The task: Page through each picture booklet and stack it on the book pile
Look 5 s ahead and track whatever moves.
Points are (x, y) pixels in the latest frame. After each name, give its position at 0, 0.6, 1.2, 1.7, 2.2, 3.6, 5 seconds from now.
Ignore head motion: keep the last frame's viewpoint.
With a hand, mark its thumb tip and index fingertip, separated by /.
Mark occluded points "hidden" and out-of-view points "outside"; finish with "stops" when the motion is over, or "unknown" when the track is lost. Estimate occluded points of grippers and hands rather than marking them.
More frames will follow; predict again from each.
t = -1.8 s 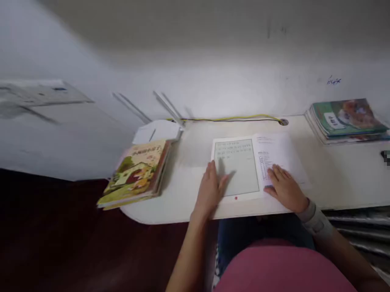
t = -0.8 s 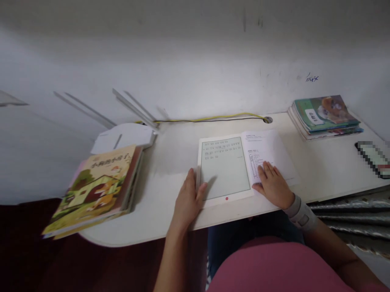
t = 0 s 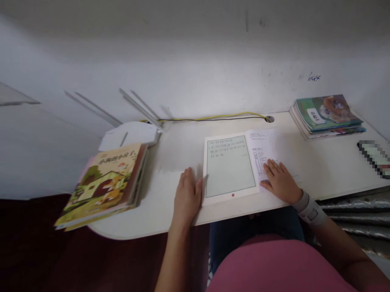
orange workbook with children on the cover: (252, 165) (250, 166) (276, 156) (281, 157) (280, 156) (265, 153) (268, 157)
clear plastic book cover: (247, 166) (243, 167) (207, 160) (256, 163) stops
left hand: (201, 181)/(192, 167) (191, 167)/(189, 175) (194, 157)/(193, 164) (200, 176)/(190, 164) (273, 187)/(262, 168) (236, 186)/(225, 168) (236, 184)/(224, 169)
right hand: (261, 182)/(264, 165) (252, 189)/(248, 175) (304, 147)/(284, 150) (303, 164)/(303, 154) (303, 163)/(303, 155) (233, 150)/(230, 135) (237, 142)/(240, 135)

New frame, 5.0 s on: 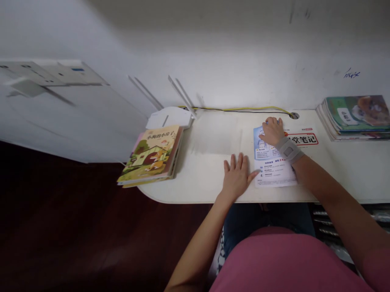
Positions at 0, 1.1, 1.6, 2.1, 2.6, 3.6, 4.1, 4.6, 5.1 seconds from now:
orange workbook with children on the cover: (289, 152) (290, 153) (287, 153) (287, 154) (286, 155) (284, 158) (284, 159) (298, 163) (297, 162)
clear plastic book cover: (283, 153) (283, 153) (283, 153) (284, 154) (285, 155) (284, 158) (287, 161) (320, 168) (302, 161)
left hand: (257, 173)/(246, 157) (255, 172)/(245, 157) (237, 170)/(237, 153) (236, 170)/(237, 152) (237, 169)/(238, 152) (226, 169)/(227, 159) (228, 166)/(224, 156) (284, 179)/(277, 146) (300, 163)/(293, 144)
right hand: (261, 134)/(263, 128) (264, 130)/(266, 119) (269, 153)/(270, 136) (269, 150)/(271, 137) (266, 154)/(268, 137) (262, 149)/(270, 138) (253, 197)/(257, 165) unknown

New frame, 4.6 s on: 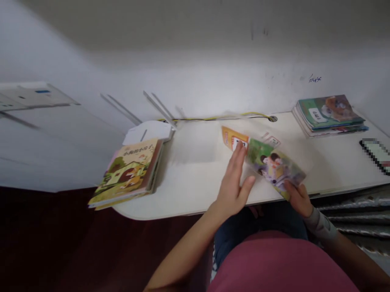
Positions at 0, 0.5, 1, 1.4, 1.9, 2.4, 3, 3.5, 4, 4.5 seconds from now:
orange workbook with children on the cover: (263, 161) (278, 162) (272, 162) (267, 157) stops
clear plastic book cover: (263, 161) (277, 160) (272, 157) (267, 152) (266, 155) (264, 157) stops
left hand: (252, 178)/(243, 147) (280, 162)/(273, 145) (251, 134)/(246, 138) (240, 133)/(240, 133) (267, 146)/(258, 138) (254, 146)/(253, 138) (237, 139)/(233, 131) (244, 139)/(241, 139) (242, 135)/(239, 141) (257, 142)/(259, 138)

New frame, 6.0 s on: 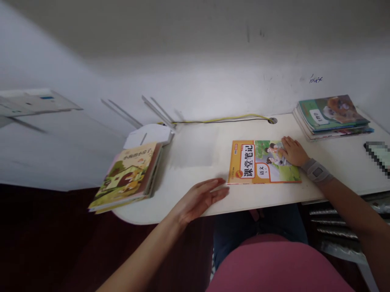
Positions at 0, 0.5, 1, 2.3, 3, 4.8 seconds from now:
orange workbook with children on the cover: (264, 161) (263, 163) (280, 118) (331, 112) stops
yellow picture booklet with a house on the cover: (126, 174) (126, 174) (126, 174) (126, 174) (126, 174) (166, 143)
clear plastic book cover: (264, 161) (263, 163) (281, 118) (332, 111) hidden hidden
clear plastic book cover: hidden hidden hidden (196, 146) (237, 142) (235, 161)
left hand: (220, 182)/(222, 180) (232, 160)/(225, 168) (246, 127)/(249, 111) (213, 154)/(210, 146) (237, 142)/(240, 144) (139, 160)/(134, 147)

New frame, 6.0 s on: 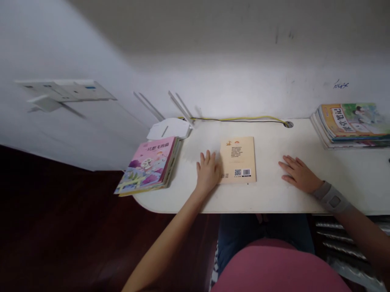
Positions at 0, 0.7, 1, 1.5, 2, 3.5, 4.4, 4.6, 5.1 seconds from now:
yellow picture booklet with a house on the cover: (238, 160) (236, 157) (248, 158) (248, 161) (249, 161) (248, 167) (249, 164) stops
left hand: (219, 164)/(217, 154) (226, 165)/(221, 158) (267, 173)/(271, 151) (271, 179)/(277, 169) (277, 181)/(280, 171) (279, 152)/(271, 142) (278, 154)/(273, 144) (279, 153)/(275, 143) (236, 165)/(227, 153)
right hand: (284, 176)/(280, 163) (250, 198)/(249, 178) (267, 189)/(268, 171) (282, 191)/(282, 175) (283, 191)/(284, 173) (280, 155)/(280, 144) (279, 155)/(280, 143) (279, 155)/(280, 144) (280, 157)/(280, 148)

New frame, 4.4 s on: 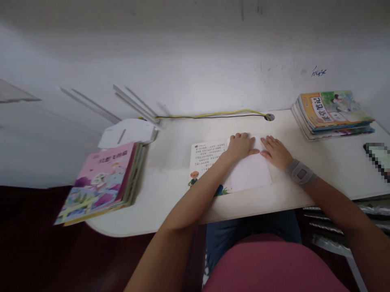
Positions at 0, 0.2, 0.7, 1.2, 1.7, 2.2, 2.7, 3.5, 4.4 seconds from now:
yellow picture booklet with a house on the cover: (230, 165) (230, 166) (232, 165) (229, 166) (235, 165) (236, 165) (235, 166) (241, 164) (245, 164)
clear plastic book cover: hidden hidden (231, 165) (224, 167) (230, 166) (230, 166) (232, 166) hidden (242, 165)
left hand: (259, 152)/(253, 141) (261, 151)/(256, 140) (213, 170)/(202, 156) (188, 175)/(180, 162) (199, 177)/(192, 166) (209, 173)/(207, 162) (206, 179)/(198, 166) unknown
right hand: (261, 153)/(261, 139) (261, 153)/(261, 140) (262, 154)/(261, 144) (247, 178)/(245, 166) (253, 178)/(249, 165) (255, 178)/(252, 165) (242, 192)/(241, 173) (250, 195)/(248, 172) (253, 189)/(255, 171)

